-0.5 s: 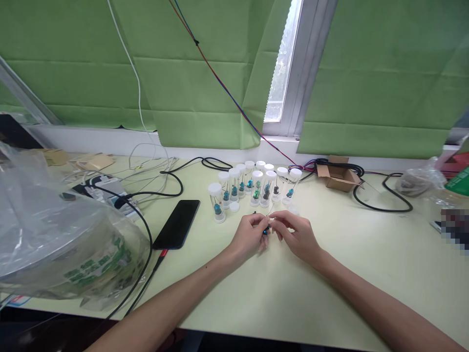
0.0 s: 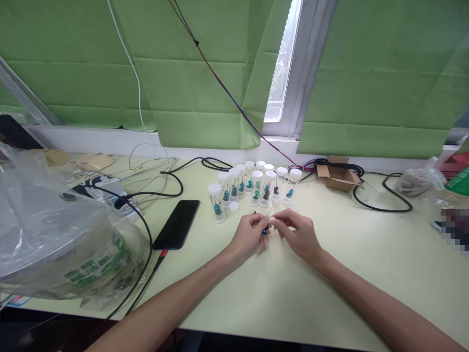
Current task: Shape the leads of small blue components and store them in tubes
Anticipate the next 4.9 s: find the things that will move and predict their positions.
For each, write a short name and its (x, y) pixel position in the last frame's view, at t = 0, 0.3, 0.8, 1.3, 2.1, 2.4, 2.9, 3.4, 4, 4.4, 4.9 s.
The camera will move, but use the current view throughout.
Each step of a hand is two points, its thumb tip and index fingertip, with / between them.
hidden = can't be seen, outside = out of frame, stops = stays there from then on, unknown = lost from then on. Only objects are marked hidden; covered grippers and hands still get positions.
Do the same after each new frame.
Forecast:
right hand: (273, 220)/(275, 224) (274, 219)/(280, 231) (272, 220)/(282, 234) (276, 215)/(277, 228) (273, 219)/(270, 225) (271, 221)/(273, 227) (272, 219)/(281, 232) (275, 213)/(274, 225) (273, 218)/(271, 221) (274, 219)/(278, 229) (278, 214)/(268, 222)

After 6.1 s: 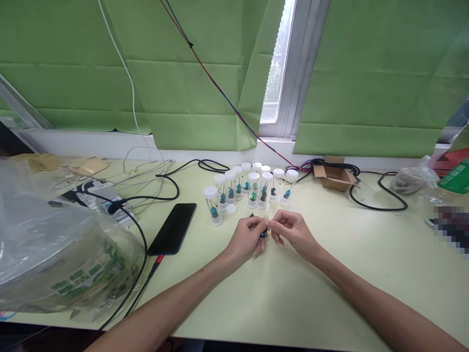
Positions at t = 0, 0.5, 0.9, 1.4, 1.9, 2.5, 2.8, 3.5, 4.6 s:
right hand: (268, 222)/(275, 231) (271, 219)/(274, 230) (273, 216)/(267, 224) (273, 216)/(268, 220) (272, 216)/(275, 227) (271, 218)/(270, 225) (275, 215)/(266, 221) (270, 221)/(269, 227) (272, 218)/(267, 221)

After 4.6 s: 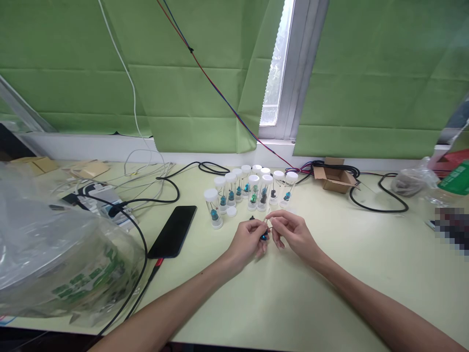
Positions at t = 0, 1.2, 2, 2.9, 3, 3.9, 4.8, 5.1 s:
right hand: (273, 221)/(268, 223) (271, 222)/(273, 230) (273, 223)/(266, 227) (271, 221)/(279, 234) (271, 220)/(279, 234) (274, 222)/(267, 220) (272, 223)/(282, 233) (273, 222)/(276, 227)

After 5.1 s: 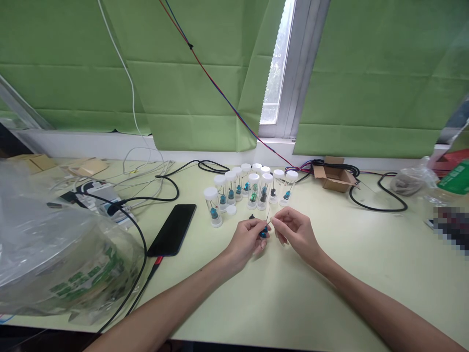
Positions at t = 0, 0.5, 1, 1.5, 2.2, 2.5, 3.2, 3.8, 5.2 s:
right hand: (273, 221)/(276, 226) (275, 219)/(265, 225) (271, 223)/(268, 228) (268, 225)/(276, 234) (269, 225)/(278, 234) (268, 226)/(276, 234) (268, 227)/(274, 235) (268, 224)/(275, 235) (274, 214)/(274, 228)

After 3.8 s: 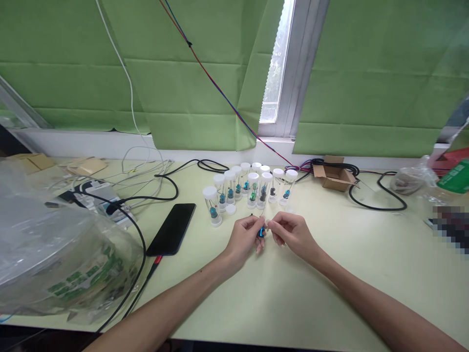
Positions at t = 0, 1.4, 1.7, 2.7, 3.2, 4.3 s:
small blue component with leads: (261, 232) (260, 231) (260, 231) (250, 219) (250, 216) (251, 214)
left hand: (266, 217)/(264, 231) (264, 215)/(265, 229) (264, 214)/(265, 228) (252, 205)/(246, 209) (251, 203)/(251, 211) (256, 207)/(251, 210)
right hand: (267, 223)/(274, 234) (273, 213)/(273, 228) (274, 212)/(273, 227) (270, 226)/(269, 229) (266, 223)/(263, 220) (258, 228)/(251, 227)

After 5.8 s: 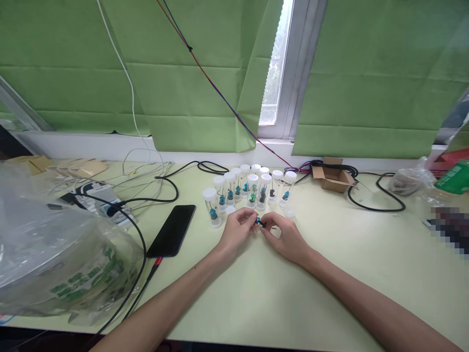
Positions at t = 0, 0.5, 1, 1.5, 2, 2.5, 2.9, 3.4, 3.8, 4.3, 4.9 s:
left hand: (260, 213)/(261, 218) (260, 213)/(259, 216) (261, 215)/(260, 214) (268, 221)/(263, 215) (268, 222)/(264, 218) (269, 222)/(266, 220) (266, 218)/(263, 216) stops
right hand: (265, 228)/(262, 226) (265, 225)/(265, 222) (266, 221)/(265, 217) (268, 218)/(267, 217) (267, 218)/(265, 220) (268, 217)/(266, 221) (266, 223)/(263, 217) (266, 220)/(264, 217) stops

